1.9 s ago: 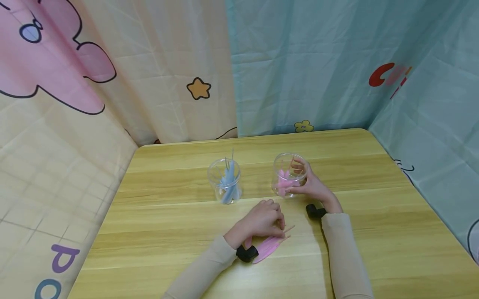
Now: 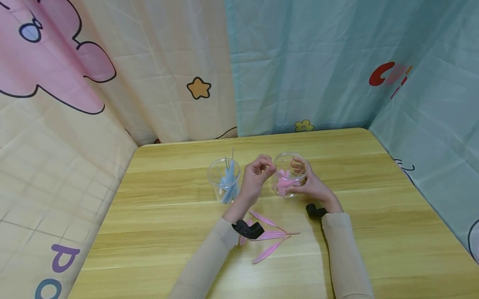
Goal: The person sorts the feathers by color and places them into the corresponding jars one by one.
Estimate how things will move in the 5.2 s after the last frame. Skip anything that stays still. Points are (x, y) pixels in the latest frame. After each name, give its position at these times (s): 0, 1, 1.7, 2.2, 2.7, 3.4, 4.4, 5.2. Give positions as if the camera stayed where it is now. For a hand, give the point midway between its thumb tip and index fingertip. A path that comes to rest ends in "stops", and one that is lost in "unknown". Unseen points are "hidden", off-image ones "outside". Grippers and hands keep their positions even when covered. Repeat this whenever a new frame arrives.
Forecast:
pink feather: (265, 220) (265, 220) hidden hidden (261, 219) (281, 181) hidden hidden
left hand: (274, 168) (272, 165) (283, 236) (282, 235) (286, 223) (277, 166) (278, 165) (292, 242)

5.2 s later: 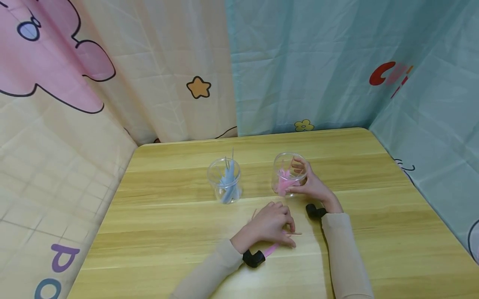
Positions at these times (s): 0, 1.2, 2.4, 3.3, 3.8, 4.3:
pink feather: (270, 250) hidden (275, 188) (285, 165) (286, 175) (286, 175)
left hand: (292, 242) (290, 235) (274, 173) (276, 149) (275, 170) (288, 243)

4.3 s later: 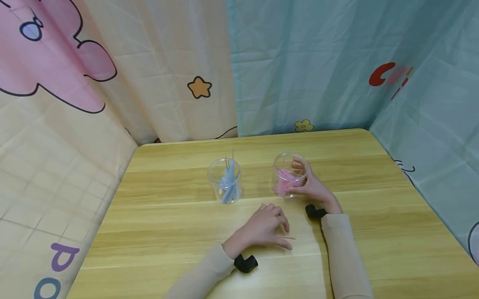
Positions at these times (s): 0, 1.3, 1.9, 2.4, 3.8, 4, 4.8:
pink feather: hidden hidden hidden (271, 190) (284, 173) stops
left hand: (288, 243) (281, 234) (282, 222) (276, 177) (267, 172) (265, 192) (262, 213)

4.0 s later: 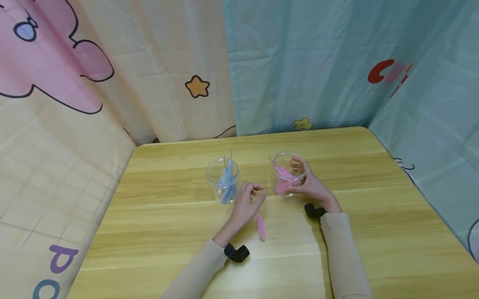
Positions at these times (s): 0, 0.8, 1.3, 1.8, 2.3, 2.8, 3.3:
pink feather: (260, 226) (260, 228) (259, 227) (258, 225) (281, 188) (290, 159) (288, 175)
left hand: (264, 192) (261, 213) (265, 214) (271, 212) (281, 171) (284, 146) (279, 150)

